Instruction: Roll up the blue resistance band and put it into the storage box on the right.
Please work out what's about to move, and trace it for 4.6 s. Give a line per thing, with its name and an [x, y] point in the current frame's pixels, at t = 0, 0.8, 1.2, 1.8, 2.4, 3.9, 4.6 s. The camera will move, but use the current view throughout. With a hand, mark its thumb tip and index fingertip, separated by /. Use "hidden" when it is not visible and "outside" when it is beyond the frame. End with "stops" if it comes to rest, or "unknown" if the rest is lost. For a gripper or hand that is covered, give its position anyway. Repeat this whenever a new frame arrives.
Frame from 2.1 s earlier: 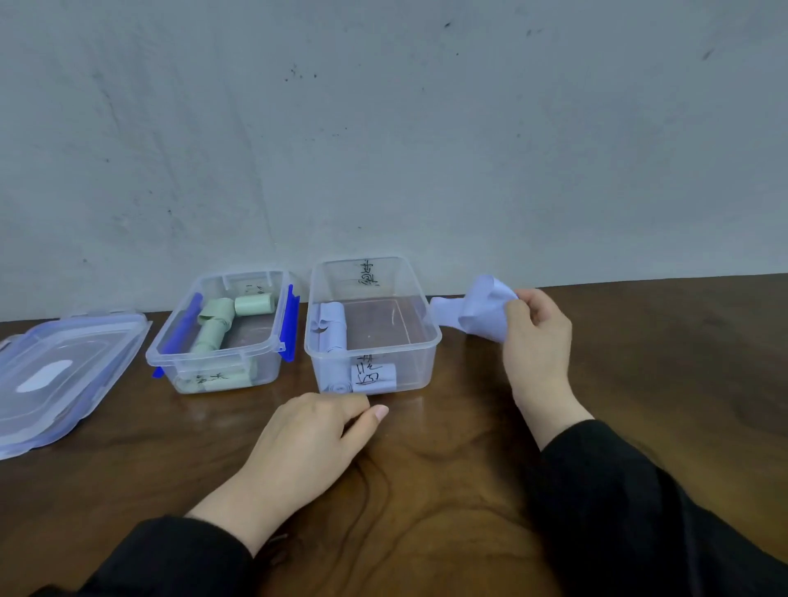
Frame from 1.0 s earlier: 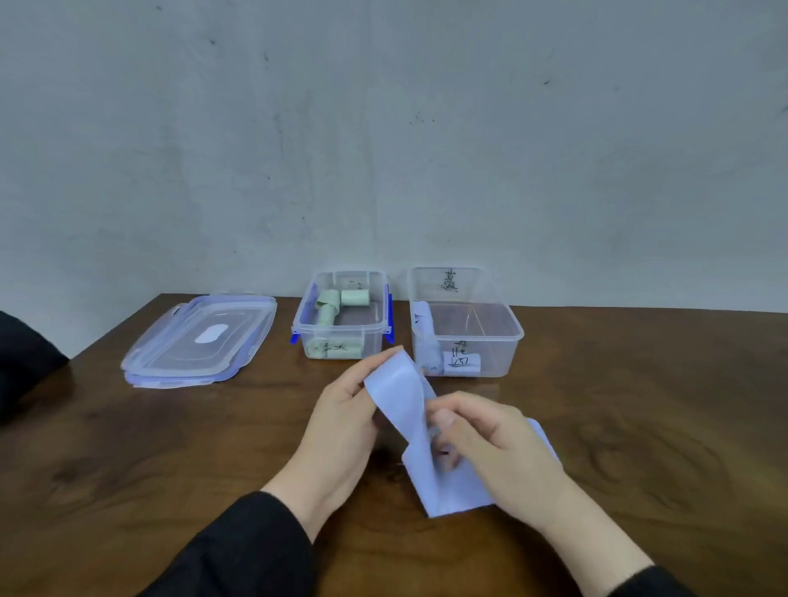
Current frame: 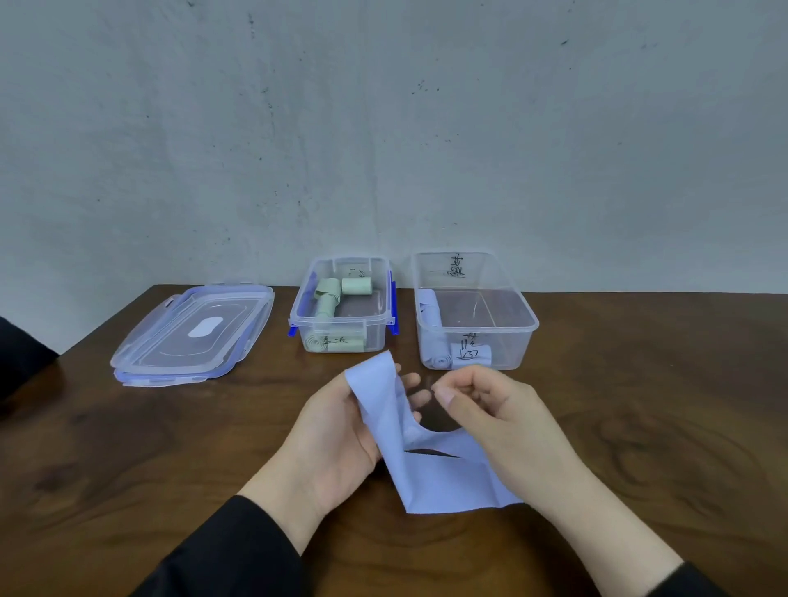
blue resistance band: [412, 453] [480, 424] [459, 441] [389, 326] [405, 410] [399, 417] [395, 421]
left hand: [390, 378]/[411, 372] [422, 373]/[431, 356] [441, 375]/[463, 365] [365, 138]/[385, 151] [396, 275]/[407, 274] [397, 507]/[396, 495] [392, 480]/[390, 487]
right hand: [440, 392]/[434, 396] [475, 360]/[481, 405] [453, 379]/[450, 371] [380, 415]/[376, 408] [399, 437]/[442, 450] [414, 511]/[414, 504] [409, 504]/[403, 493]

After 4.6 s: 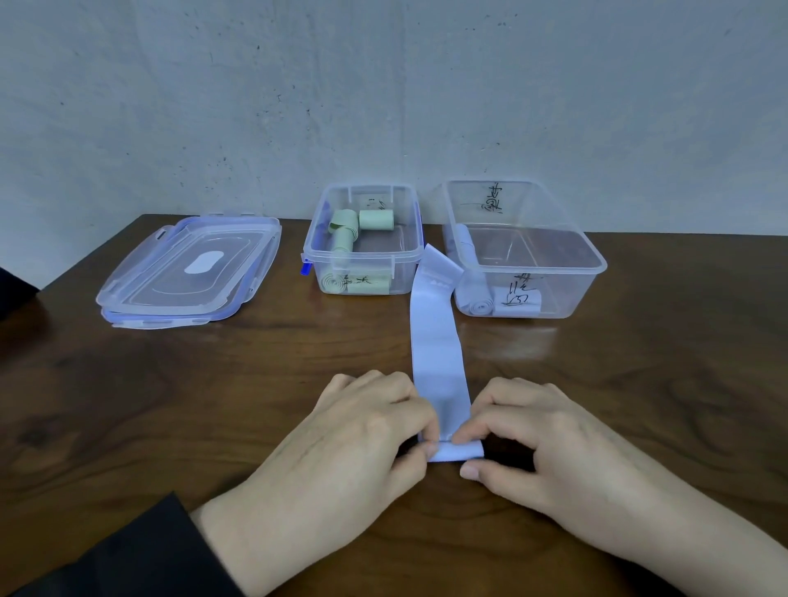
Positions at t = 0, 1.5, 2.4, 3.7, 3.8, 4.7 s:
blue resistance band: [440, 375] [442, 382] [445, 392] [440, 396] [439, 396] [441, 384]
left hand: [439, 446]/[434, 451] [443, 458]/[434, 438] [447, 465]/[440, 428] [380, 393]/[432, 359] [379, 394]/[430, 361] [383, 389]/[429, 347]
right hand: [460, 473]/[449, 458] [458, 454]/[449, 448] [457, 458]/[446, 440] [451, 448]/[435, 429] [454, 442]/[431, 423] [445, 435]/[431, 401]

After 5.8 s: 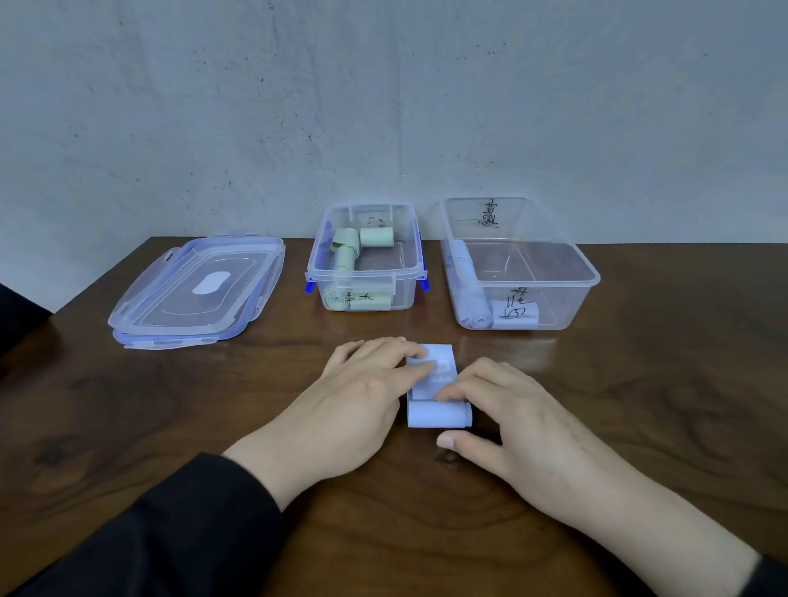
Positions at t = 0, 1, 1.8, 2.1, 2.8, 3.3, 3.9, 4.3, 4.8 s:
blue resistance band: [437, 401] [439, 405] [434, 391] [434, 382] [443, 369] [445, 366] [436, 367] [466, 359] [527, 208]
left hand: [379, 383]/[433, 360] [409, 359]/[435, 369] [406, 349]/[430, 352] [415, 342]/[428, 341] [434, 371]/[461, 333] [437, 354]/[452, 361] [437, 341]/[427, 346] [452, 339]/[461, 355] [472, 263]/[460, 251]
right hand: [438, 438]/[431, 408] [446, 426]/[434, 408] [442, 403]/[426, 380] [431, 403]/[422, 361] [441, 379]/[442, 355] [457, 363]/[450, 309] [455, 391]/[436, 358] [467, 385]/[458, 354] [515, 210]/[532, 212]

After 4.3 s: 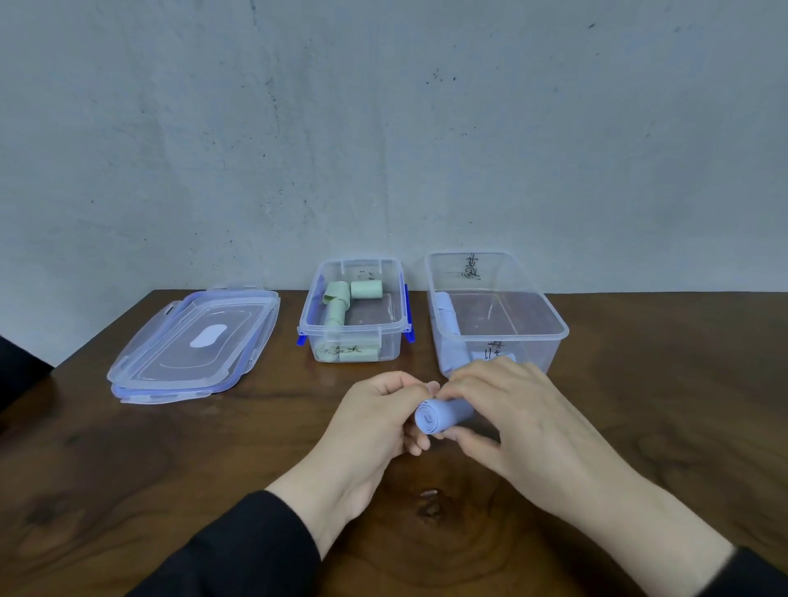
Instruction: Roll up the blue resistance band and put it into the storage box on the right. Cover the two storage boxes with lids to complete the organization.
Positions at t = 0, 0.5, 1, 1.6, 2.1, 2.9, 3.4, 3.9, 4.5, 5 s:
blue resistance band: [442, 414] [497, 270] [446, 280] hidden hidden [450, 290] stops
clear lid with blue sticker: [201, 337] [201, 337] [201, 337] [201, 337] [201, 337] [201, 337] [199, 337] [269, 261] [353, 281] [350, 297]
left hand: [431, 393]/[439, 408] [450, 320]/[440, 307] [453, 314]/[435, 291] [454, 315]/[436, 289] [454, 313]/[431, 288] [379, 327]/[381, 370] [216, 383]/[204, 392] [154, 286]/[181, 289] [296, 298]/[296, 286] [303, 304]/[308, 293]
right hand: [444, 439]/[436, 408] [487, 271]/[504, 271] [457, 274]/[460, 273] [460, 273]/[454, 274] [463, 276]/[458, 278] [391, 321]/[417, 366] [328, 390]/[353, 428] [307, 343]/[353, 300] [382, 285]/[389, 282] [383, 301]/[402, 290]

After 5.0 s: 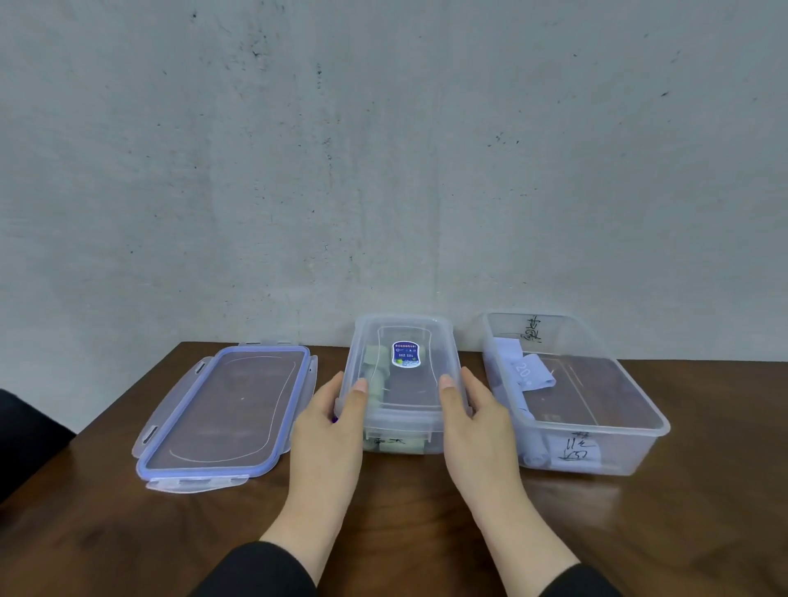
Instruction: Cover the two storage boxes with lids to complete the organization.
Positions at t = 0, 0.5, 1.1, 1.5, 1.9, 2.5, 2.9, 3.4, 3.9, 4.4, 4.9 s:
clear lid with blue rim and flaps: [230, 410] [230, 410] [230, 410] [230, 410] [230, 410] [253, 345] [430, 321] [591, 394] [595, 421] [602, 425] [605, 424]
large clear storage box: [569, 396] [569, 396] [569, 396] [569, 396] [569, 396] [569, 393] [604, 454] [590, 459] stops
left hand: [361, 379]/[364, 365] [348, 372]/[356, 364] [371, 371]/[348, 348] [369, 375]/[339, 330] [293, 435]/[283, 413] [194, 405]/[206, 412] [318, 390]/[366, 373] [522, 403]/[537, 453] [529, 438]/[524, 479] [528, 439]/[544, 477] [519, 436]/[543, 457]
right hand: [447, 376]/[461, 360] [439, 370]/[454, 354] [434, 375]/[442, 357] [442, 368]/[468, 338] [412, 424]/[417, 450] [565, 431]/[557, 416] [616, 517]/[604, 512] [709, 405]/[694, 398] [698, 422]/[688, 415] [705, 427]/[691, 416] [699, 424]/[687, 410]

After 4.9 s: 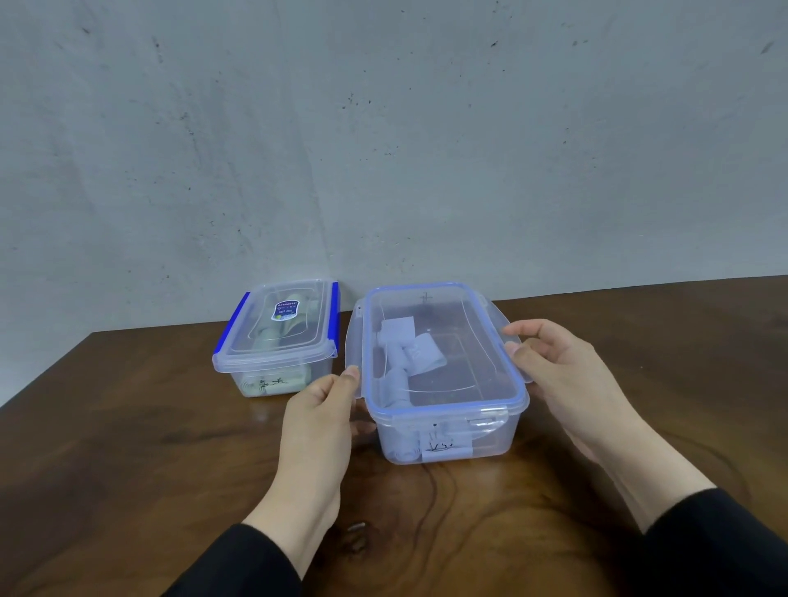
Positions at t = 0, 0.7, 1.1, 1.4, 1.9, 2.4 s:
clear lid with blue rim and flaps: [438, 350] [439, 349] [438, 341] [433, 337] [437, 348] [431, 320]
left hand: [356, 368]/[382, 384] [367, 367]/[364, 338] [353, 336]/[365, 334] [420, 370]/[409, 334] [455, 417]/[425, 360] [442, 385]/[417, 342]
right hand: [510, 339]/[501, 328] [511, 340]/[491, 321] [499, 341]/[484, 326] [459, 273]/[455, 262] [392, 283]/[408, 288] [469, 275]/[461, 290]

